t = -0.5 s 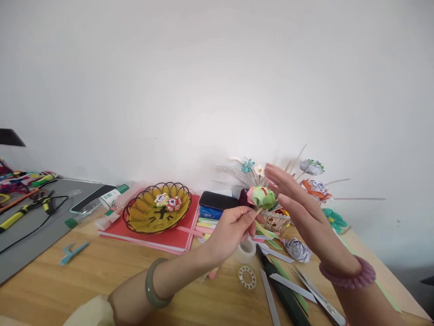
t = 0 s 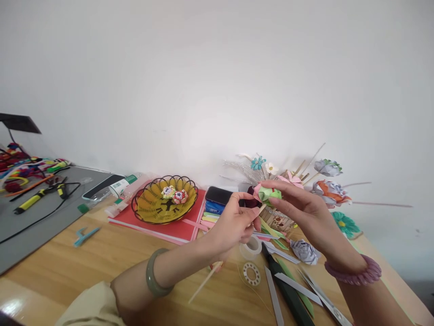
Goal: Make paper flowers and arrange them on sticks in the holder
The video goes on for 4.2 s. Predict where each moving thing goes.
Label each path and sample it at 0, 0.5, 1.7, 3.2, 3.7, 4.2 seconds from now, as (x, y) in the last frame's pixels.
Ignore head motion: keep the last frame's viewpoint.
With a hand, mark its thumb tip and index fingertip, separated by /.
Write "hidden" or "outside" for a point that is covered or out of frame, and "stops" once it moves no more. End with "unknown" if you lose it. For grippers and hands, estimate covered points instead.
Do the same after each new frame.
green and multicolored paper flower on a stick: (268, 195) (260, 193) (243, 190) (243, 178) (249, 178) (268, 203)
left hand: (263, 206)/(257, 199) (255, 204)/(257, 184) (242, 200)/(250, 188) (238, 190)/(241, 190) (243, 187)/(242, 192) (255, 206)/(251, 206)
right hand: (269, 196)/(260, 187) (275, 207)/(269, 200) (249, 198)/(254, 202) (265, 193)/(269, 184) (284, 205)/(283, 217) (249, 225)/(265, 189)

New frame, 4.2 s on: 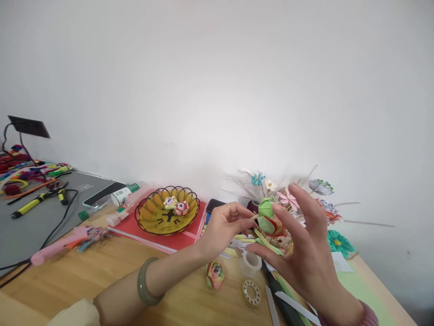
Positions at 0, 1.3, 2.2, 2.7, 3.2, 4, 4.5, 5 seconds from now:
green and multicolored paper flower on a stick: (269, 217) (245, 186) (301, 210) (421, 242) (366, 232) (317, 222) (305, 220) (314, 213)
left hand: (258, 220)/(253, 219) (249, 201)/(251, 207) (259, 229)/(263, 198) (255, 228)/(261, 228) (256, 229)/(262, 233) (276, 219)/(276, 205) (285, 213)/(281, 207) (283, 214)/(288, 213)
right hand: (253, 238)/(269, 205) (232, 244)/(241, 264) (272, 246)/(270, 250) (327, 228)/(324, 228) unknown

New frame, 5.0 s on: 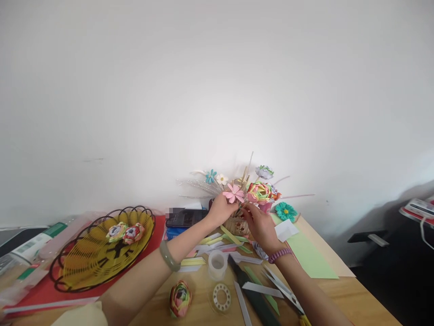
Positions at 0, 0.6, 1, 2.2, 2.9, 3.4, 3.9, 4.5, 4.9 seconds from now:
green and multicolored paper flower on a stick: (262, 194) (258, 198) (252, 192) stops
red and white paper flower with pink base: (134, 234) (134, 234) (134, 234) (134, 234) (135, 228) (153, 241) (186, 272) outside (184, 315)
multicolored paper flower head: (180, 299) (180, 299) (180, 299) (180, 289) (176, 279) (181, 276) stops
left hand: (237, 204)/(240, 201) (239, 204)/(237, 206) (232, 208)/(233, 201) outside/(166, 273) (129, 240)/(133, 223) (147, 254)/(152, 224) (184, 304)/(184, 257) outside/(194, 315) outside/(186, 293)
right hand: (241, 211)/(242, 206) (244, 214)/(244, 214) (243, 210)/(243, 212) (184, 293)/(175, 276) (172, 276)/(177, 253) (162, 269)/(170, 239) (197, 292)/(203, 254) (251, 270)/(252, 268) (240, 219)/(238, 211)

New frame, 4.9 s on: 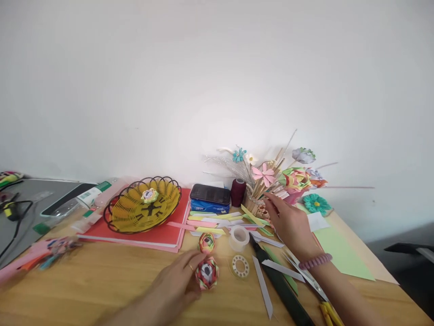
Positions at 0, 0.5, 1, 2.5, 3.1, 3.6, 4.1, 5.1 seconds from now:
wooden stick: hidden hidden hidden (176, 245) (135, 275) (154, 247) (150, 244) (135, 254)
pink hot glue gun: (35, 255) (35, 255) (35, 255) (41, 250) (62, 253) (78, 284) (69, 240) (81, 245)
left hand: (192, 290)/(209, 256) (222, 249)/(236, 241) (251, 206)/(259, 193) (28, 268)/(20, 265) (37, 274)/(53, 261) (43, 279)/(67, 263) (59, 265)/(73, 262) (83, 268)/(69, 271)
right hand: (269, 202)/(266, 195) (262, 186)/(268, 192) (266, 183)/(275, 195) (174, 222)/(180, 229) (125, 257)/(133, 271) (145, 248)/(147, 261) (145, 244)/(146, 257) (126, 255)/(132, 276)

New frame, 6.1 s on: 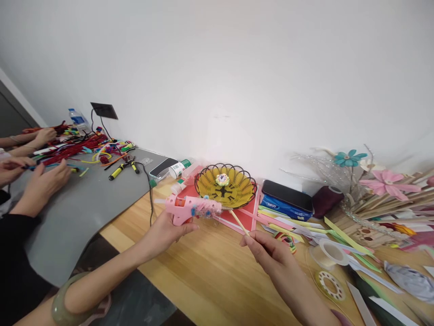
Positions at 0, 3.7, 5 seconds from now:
pink hot glue gun: (191, 208) hidden (169, 163)

